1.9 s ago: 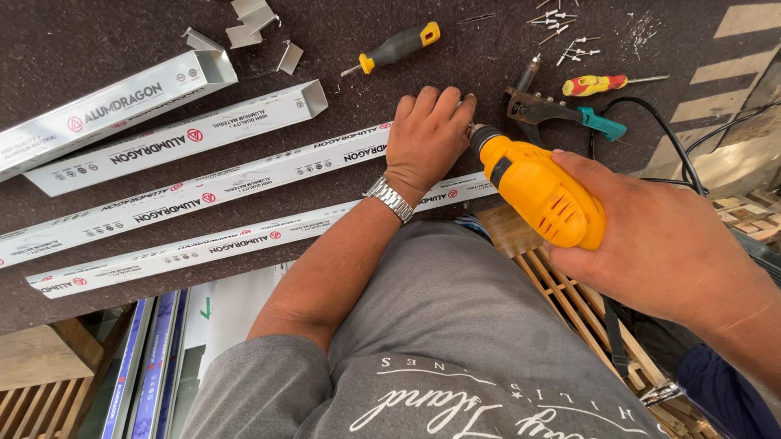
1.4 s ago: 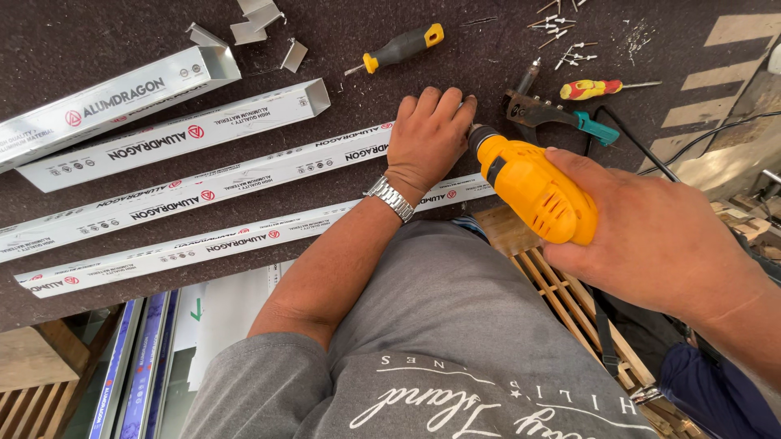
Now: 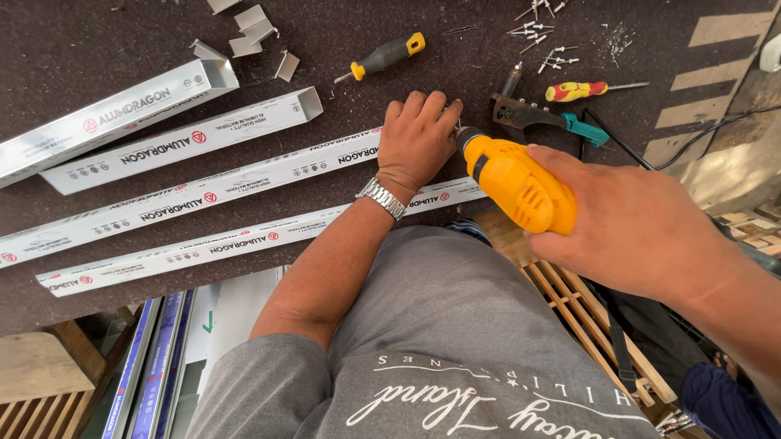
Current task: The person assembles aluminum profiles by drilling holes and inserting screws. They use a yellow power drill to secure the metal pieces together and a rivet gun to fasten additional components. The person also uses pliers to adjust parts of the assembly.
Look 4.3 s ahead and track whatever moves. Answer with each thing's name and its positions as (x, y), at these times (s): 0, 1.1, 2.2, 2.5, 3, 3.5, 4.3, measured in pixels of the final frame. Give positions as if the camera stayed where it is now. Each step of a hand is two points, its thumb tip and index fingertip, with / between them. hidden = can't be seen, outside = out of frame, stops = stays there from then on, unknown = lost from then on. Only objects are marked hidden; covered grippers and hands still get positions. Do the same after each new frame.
yellow power drill: (517, 182) (738, 85) outside stops
long white aluminum profile: (216, 196) (398, 200) (584, 347) (572, 352) (516, 342) (523, 367) (528, 367)
rivet gun with teal handles: (541, 118) (541, 118) (541, 118) (541, 118) (544, 92) (619, 73) (635, 154)
small silver blind rivet: hidden hidden (742, 207) (709, 205) hidden hidden hidden
left hand: (454, 131)/(458, 101) (540, 116)/(544, 51) (715, 256)/(636, 194) (692, 260)/(630, 210) (592, 243)/(579, 187) (622, 237)/(598, 232) (645, 240)/(612, 233)
right hand: (535, 238)/(535, 147) (690, 116)/(739, 92) (733, 211)/(757, 207) (707, 201)/(722, 200) (563, 149)/(612, 75) (668, 156)/(688, 73) (700, 253)/(716, 219)

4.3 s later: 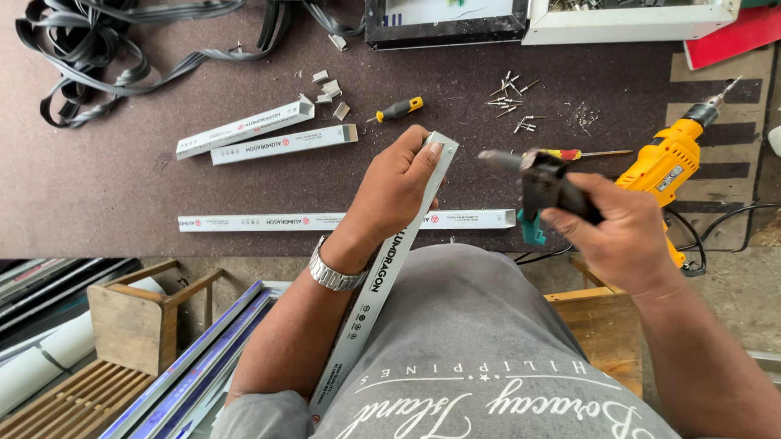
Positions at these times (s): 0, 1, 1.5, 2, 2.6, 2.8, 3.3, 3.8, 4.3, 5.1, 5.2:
long white aluminum profile: (383, 268) (379, 293) (376, 302) (385, 274) (353, 318) (344, 311) (339, 307) (341, 301) (344, 296) (352, 293) (352, 294)
rivet gun with teal handles: (552, 193) (534, 178) (530, 171) (517, 154) (503, 136) (503, 132) (489, 133) (476, 140) (476, 139) (475, 151) (480, 150)
left hand: (436, 145)/(440, 162) (460, 168)/(445, 159) (474, 150)/(454, 145) (465, 133)/(445, 137) (435, 135)/(420, 133) (421, 126)/(408, 130) (408, 126)/(397, 132) (403, 134)/(393, 141) (403, 135)/(388, 139) (406, 146)/(393, 148) (413, 145)/(398, 148)
right hand: (547, 217)/(556, 191) (531, 203)/(539, 180) (513, 202)/(510, 186) (508, 186)/(521, 170) (478, 171)/(499, 148) (489, 169)/(511, 159) (483, 169)/(495, 151) (460, 168)/(484, 154) (462, 174)/(475, 154) (462, 179)/(491, 165) (454, 181)/(489, 164)

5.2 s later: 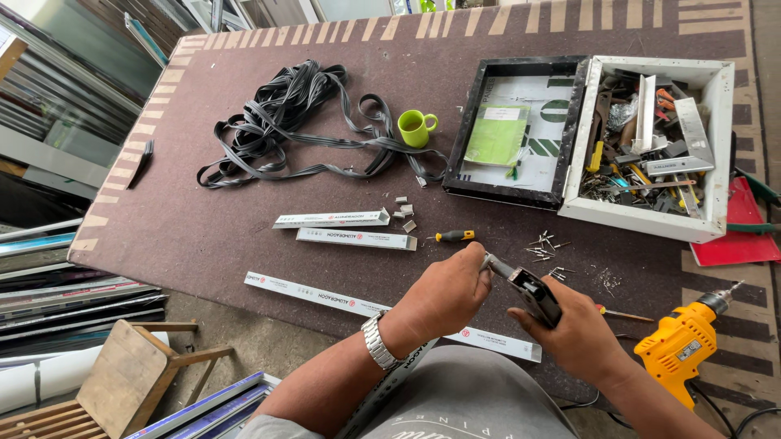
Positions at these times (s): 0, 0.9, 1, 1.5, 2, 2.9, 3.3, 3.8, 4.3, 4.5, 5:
long white aluminum profile: (403, 370) (412, 360) (411, 358) (394, 374) (373, 399) (345, 282) (346, 284) (367, 290) (367, 290) (367, 290) (361, 287)
rivet gun with teal handles: (535, 296) (542, 301) (541, 300) (528, 323) (518, 346) (540, 335) (531, 331) (536, 342) stops
small aluminum angle bracket: (400, 199) (400, 199) (400, 199) (400, 199) (400, 199) (400, 199) (400, 199) (400, 199) (403, 190) (433, 222) (496, 294)
left hand: (493, 271)/(478, 269) (506, 276)/(491, 274) (508, 276)/(494, 274) (494, 293)/(481, 288) (493, 311)/(481, 303) (465, 302)/(478, 279) (472, 302)/(479, 280) (399, 193)/(402, 185) (402, 192)/(402, 190) (431, 229)/(433, 225) (490, 290)/(500, 285)
right hand: (508, 312)/(539, 310) (525, 318)/(557, 319) (526, 317)/(555, 318) (537, 343)/(546, 320) (514, 353)/(535, 354) (518, 337)/(539, 303) (511, 338)/(535, 309) (515, 341)/(533, 316) (517, 345)/(536, 317) (508, 340)/(530, 317) (571, 368)/(589, 345)

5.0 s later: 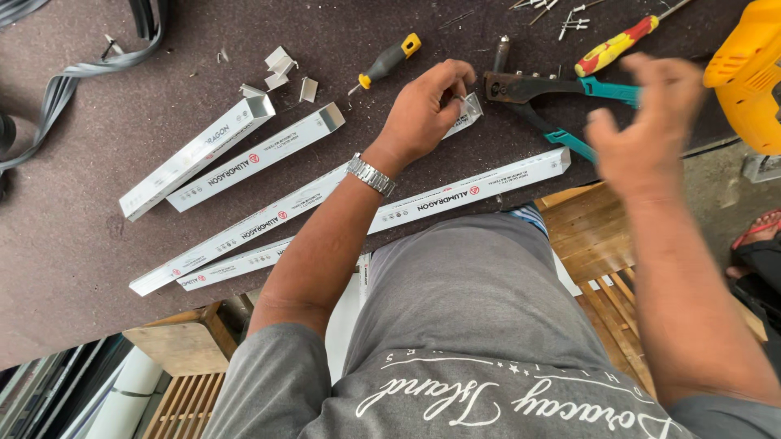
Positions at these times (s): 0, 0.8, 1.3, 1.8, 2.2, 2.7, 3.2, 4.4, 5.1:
yellow power drill: (750, 67) (715, 67) (703, 83) (708, 139) (593, 198) (518, 211) (493, 186) (481, 181) (460, 170)
long white aluminum profile: (305, 200) (301, 208) (305, 200) (320, 195) (348, 189) (343, 194) (348, 193) (355, 191) (364, 188)
small aluminum angle bracket: (469, 105) (485, 110) (475, 115) (483, 114) (468, 121) (462, 122) (459, 126) stops
left hand: (457, 104)/(465, 86) (478, 106)/(483, 103) (475, 111)/(477, 111) (475, 119)/(478, 116) (463, 118)/(467, 116) (440, 117)/(468, 115) (437, 120)/(460, 120) (445, 119)/(464, 107) (443, 120)/(456, 116)
right hand: (608, 127)/(629, 81) (681, 83)/(679, 84) (683, 97)/(689, 89) (675, 215)/(718, 157) (596, 276)/(626, 185) (543, 287)/(553, 197) (522, 258)/(534, 176) (516, 253)/(525, 167) (506, 241)/(512, 150)

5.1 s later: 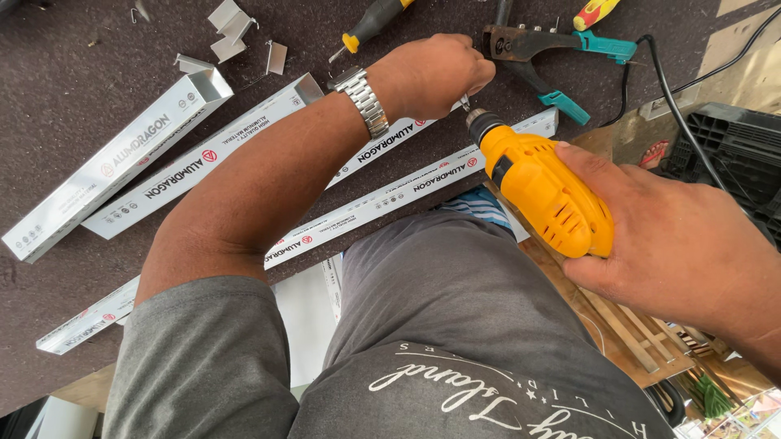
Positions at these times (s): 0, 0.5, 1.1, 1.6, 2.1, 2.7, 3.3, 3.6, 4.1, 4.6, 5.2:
yellow power drill: (545, 189) (552, 186) (546, 188) (550, 185) (546, 187) (548, 186) (545, 188) (541, 195) (541, 194) (565, 218) (675, 151)
long white aluminum profile: (338, 173) (350, 168) (359, 161) (361, 160) (366, 159) (365, 160) (363, 161) (364, 162) (364, 162) (364, 159) (324, 173)
small aluminum angle bracket: (464, 101) (466, 102) (467, 103) (470, 102) (471, 101) (472, 102) (471, 102) (472, 103) (472, 102) (477, 92) (540, 25)
left hand: (448, 94)/(465, 89) (453, 89)/(463, 89) (462, 91)/(467, 89) (467, 92)/(469, 90) (470, 92)/(471, 88) (469, 92)/(473, 85) (472, 91)/(470, 87) (472, 93)/(469, 88) (473, 91)/(469, 87) (477, 88)/(479, 82) (531, 27)/(541, 7)
right hand: (575, 256)/(574, 145) (580, 257)/(575, 141) (568, 258)/(570, 145) (569, 259)/(573, 145) (567, 260)/(574, 146) (571, 261)/(579, 148) (562, 259)/(573, 146) (559, 269)/(570, 150) (557, 271)/(567, 151) (593, 295)/(600, 182) (692, 225)/(714, 120)

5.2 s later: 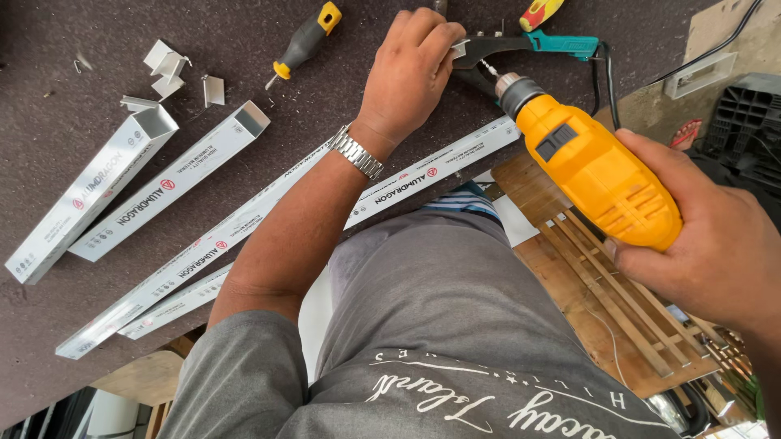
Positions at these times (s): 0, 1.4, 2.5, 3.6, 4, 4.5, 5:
yellow power drill: (594, 171) (613, 122) (614, 119) (596, 73) (590, 67) (590, 73) (583, 89)
small aluminum angle bracket: (460, 50) (474, 50) (473, 51) (473, 48) (475, 43) stops
left hand: (453, 52)/(458, 33) (460, 60)/(456, 57) (459, 66)/(460, 54) (452, 65)/(461, 49) (452, 61)/(462, 44) stops
right hand: (615, 247)/(630, 139) (654, 199)/(641, 79) (656, 199)/(646, 80) (672, 140)/(611, 74) (661, 129)/outside (671, 136)/(597, 7) (653, 153)/(585, 40)

